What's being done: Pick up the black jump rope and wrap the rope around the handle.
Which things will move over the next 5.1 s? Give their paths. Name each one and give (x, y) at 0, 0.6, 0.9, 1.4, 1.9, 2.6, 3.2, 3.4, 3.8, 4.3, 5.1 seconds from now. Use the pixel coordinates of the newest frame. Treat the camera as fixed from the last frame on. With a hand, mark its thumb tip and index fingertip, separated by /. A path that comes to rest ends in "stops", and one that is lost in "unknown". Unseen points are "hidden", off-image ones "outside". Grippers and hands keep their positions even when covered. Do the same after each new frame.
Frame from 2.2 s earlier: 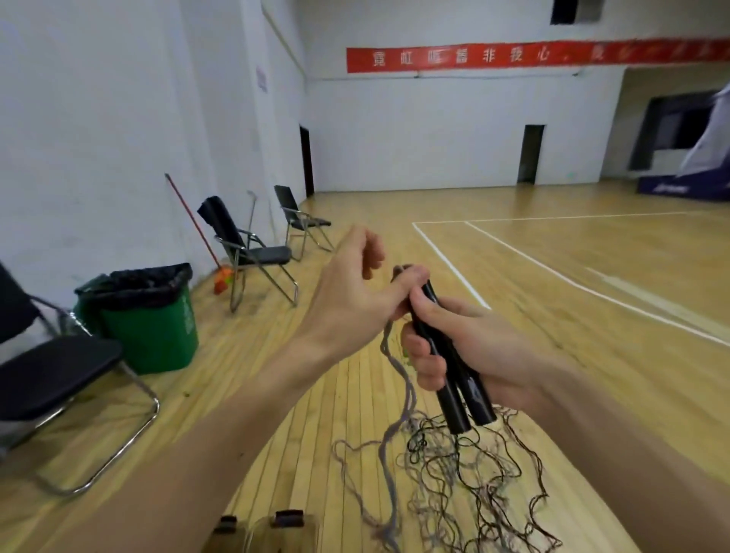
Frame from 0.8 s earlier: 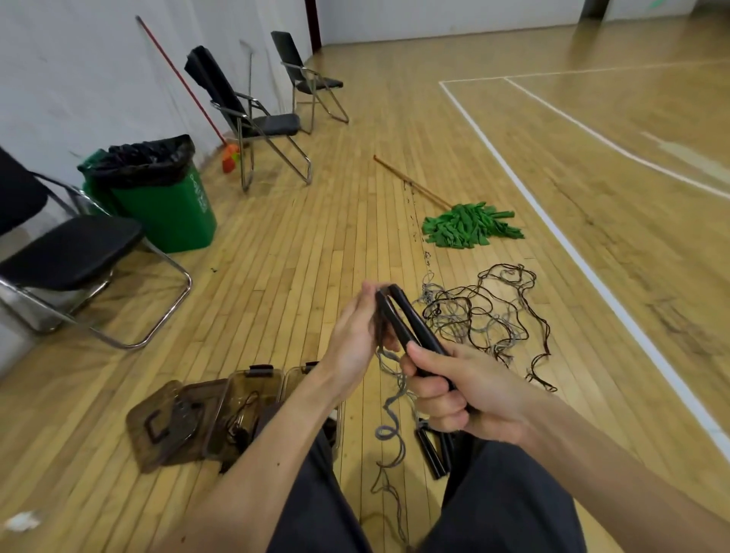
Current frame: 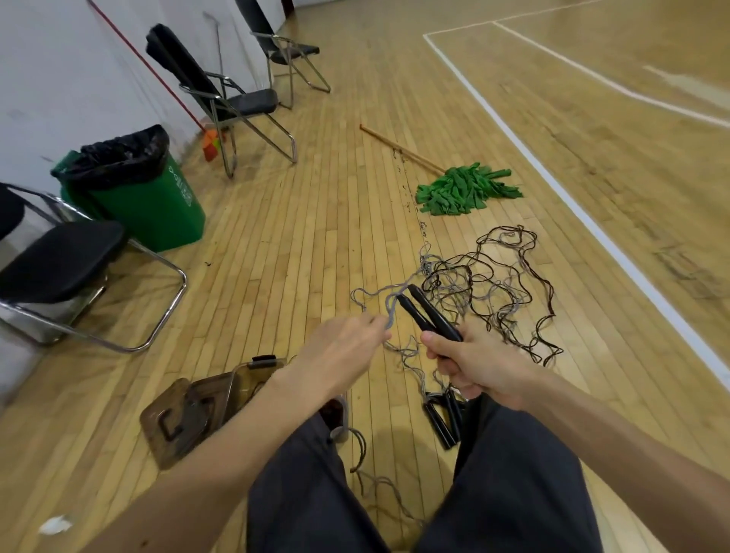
jump rope with black handles and gray cord: (435, 319) (447, 424) (466, 401) (479, 330) (500, 301) (468, 384) (486, 337) (493, 309) (499, 301) (477, 366) (437, 370)
left hand: (398, 326)/(389, 321) (446, 395)/(437, 400) (463, 375)/(458, 361) (455, 313)/(476, 324) (438, 335)/(439, 354) (469, 343)/(461, 347) (450, 322)/(463, 322) (458, 293)/(465, 320) (471, 334)/(465, 354) (453, 375)/(431, 376) (436, 318)/(435, 334)
right hand: (417, 335)/(431, 357) (446, 448)/(485, 452) (462, 429)/(485, 426) (472, 356)/(447, 307) (482, 324)/(474, 306) (454, 409)/(445, 398) (482, 369)/(451, 336) (485, 340)/(474, 329) (487, 318)/(503, 332) (457, 375)/(479, 390) (437, 413)/(453, 404)

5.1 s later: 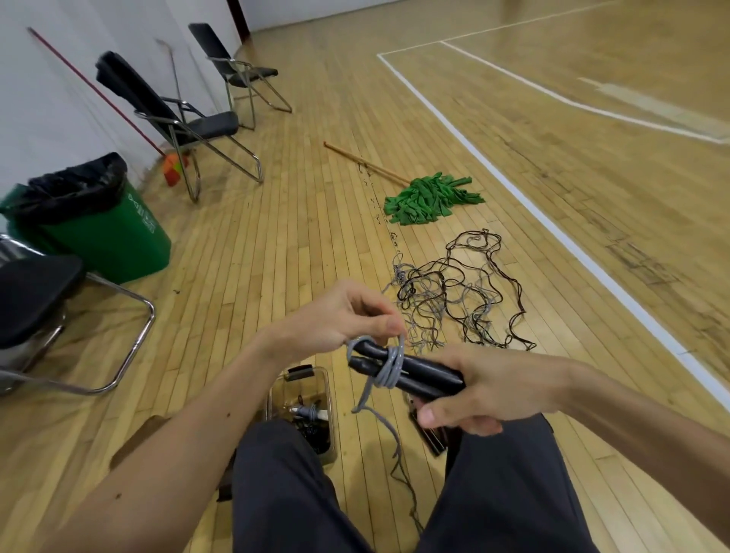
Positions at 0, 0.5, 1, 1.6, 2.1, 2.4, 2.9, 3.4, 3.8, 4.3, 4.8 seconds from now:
jump rope with black handles and gray cord: (413, 374) (394, 278) (419, 221) (405, 255) (321, 303) (315, 310) (342, 157) (383, 170) (376, 239) (356, 306) (329, 307)
left hand: (408, 323)/(408, 339) (377, 256)/(391, 282) (365, 262)/(357, 304) (360, 269)/(339, 273) (349, 210)/(326, 208) (337, 215)/(318, 236) (331, 177)/(326, 205) (363, 220)/(356, 249) (358, 238)/(348, 233) (360, 296)/(343, 272) (340, 269)/(329, 292)
right hand: (416, 416)/(431, 405) (377, 319)/(396, 319) (403, 249)/(418, 256) (401, 282)/(412, 285) (323, 331)/(331, 325) (321, 347)/(340, 338) (330, 208)/(347, 210) (380, 205)/(398, 210) (372, 267)/(380, 256) (375, 328)/(391, 314) (356, 354)/(371, 327)

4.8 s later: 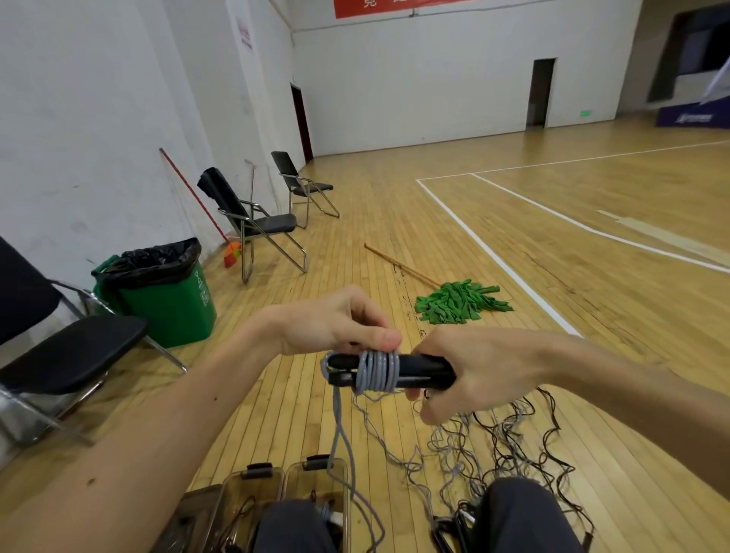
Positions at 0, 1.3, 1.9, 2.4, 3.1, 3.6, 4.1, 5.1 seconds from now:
jump rope with black handles and gray cord: (394, 372) (455, 251) (407, 302) (388, 361) (404, 292) (438, 263) (435, 296) (370, 408)
left hand: (410, 342)/(392, 362) (406, 296)/(377, 322) (432, 280)/(413, 257) (417, 314)/(375, 288) (391, 302)/(374, 318) (405, 323)/(402, 346) (407, 330)/(387, 340) (405, 341)/(396, 338)
right hand: (411, 411)/(422, 394) (438, 282)/(454, 284) (397, 333)/(406, 329) (401, 395)/(419, 387) (397, 346)/(406, 338) (426, 304)/(421, 296) (426, 320)/(430, 322) (385, 438)/(389, 434)

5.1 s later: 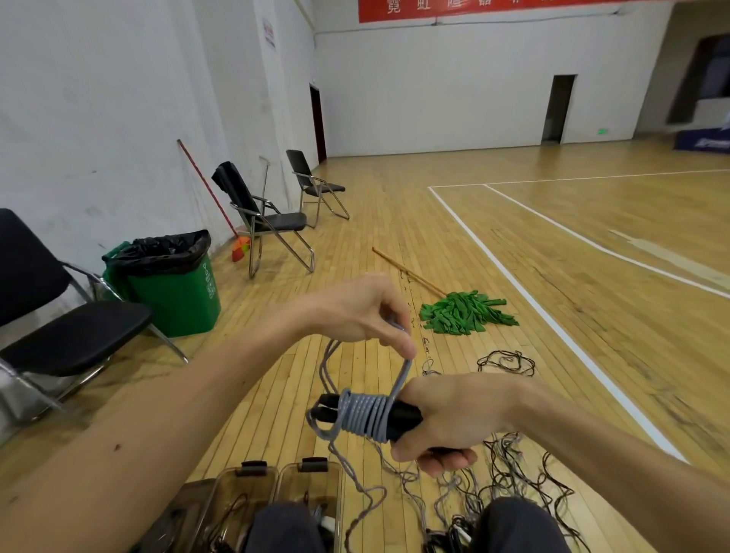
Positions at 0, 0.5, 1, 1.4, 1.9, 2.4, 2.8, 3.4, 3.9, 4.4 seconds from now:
jump rope with black handles and gray cord: (379, 417) (401, 324) (399, 296) (426, 305) (419, 326) (369, 394) (352, 427) (353, 411) (394, 341) (405, 345)
left hand: (419, 351)/(409, 348) (396, 331)/(379, 358) (394, 312)/(372, 354) (390, 353)/(389, 379) (391, 348)/(365, 361) (407, 352)/(382, 341) (392, 369)/(363, 341) (389, 370)/(368, 372) (380, 364)/(375, 394) (381, 381)/(364, 388)
right hand: (393, 450)/(397, 446) (387, 380)/(376, 364) (388, 331)/(385, 341) (417, 330)/(424, 344) (418, 354)/(429, 364) (381, 423)/(391, 424) (360, 458)/(386, 460) (351, 451)/(387, 447) (388, 380)/(396, 380) (407, 375)/(417, 376)

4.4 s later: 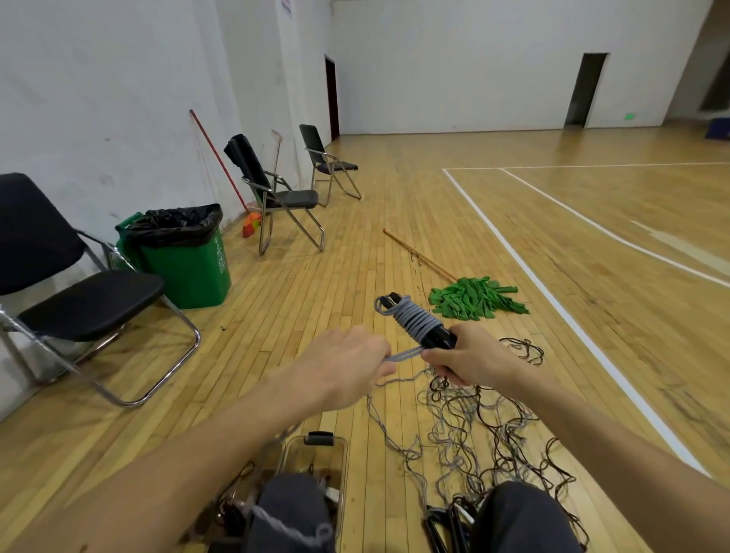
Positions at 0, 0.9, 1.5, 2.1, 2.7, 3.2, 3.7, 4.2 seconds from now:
jump rope with black handles and gray cord: (423, 326) (372, 407) (368, 396) (439, 307) (424, 372) (405, 408) (427, 390) (460, 287)
left hand: (398, 360)/(380, 367) (409, 373)/(388, 357) (413, 355)/(389, 366) (398, 342)/(379, 386) (416, 373)/(413, 350) (439, 390)/(425, 376) (462, 339)/(462, 339) (428, 320)/(424, 355)
right hand: (423, 357)/(433, 358) (387, 436)/(406, 435) (388, 436)/(403, 431) (440, 343)/(457, 346) (419, 398)/(434, 399) (423, 436)/(439, 436) (463, 443)/(484, 438) (461, 344)/(470, 341)

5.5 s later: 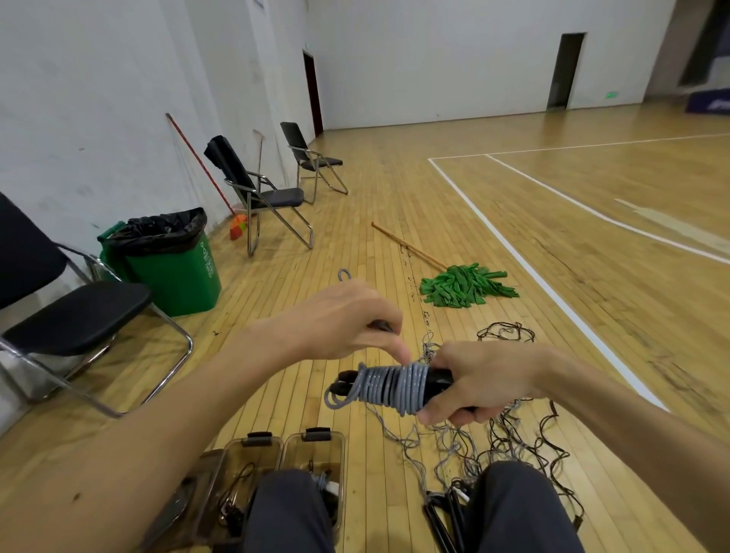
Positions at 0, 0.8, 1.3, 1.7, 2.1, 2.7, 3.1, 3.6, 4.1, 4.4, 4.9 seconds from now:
jump rope with black handles and gray cord: (399, 387) (419, 302) (411, 306) (407, 328) (406, 381) (373, 405) (376, 344) (324, 350) (266, 415) (301, 450) (311, 465)
left hand: (416, 358)/(388, 346) (400, 302)/(408, 326) (392, 325)/(402, 333) (361, 334)/(368, 336) (411, 381)/(358, 356) (468, 342)/(420, 356) (390, 293)/(383, 325) (303, 367)/(313, 340) (259, 405)/(259, 415) (303, 438)/(293, 448) (316, 457)/(307, 468)
right hand: (418, 419)/(434, 415) (427, 344)/(430, 351) (411, 343)/(419, 343) (407, 361)/(417, 361) (416, 412)/(428, 408) (410, 443)/(426, 436) (402, 392)/(418, 397) (330, 383)/(345, 384) (264, 432)/(268, 397) (301, 456)/(307, 436) (322, 477)/(319, 451)

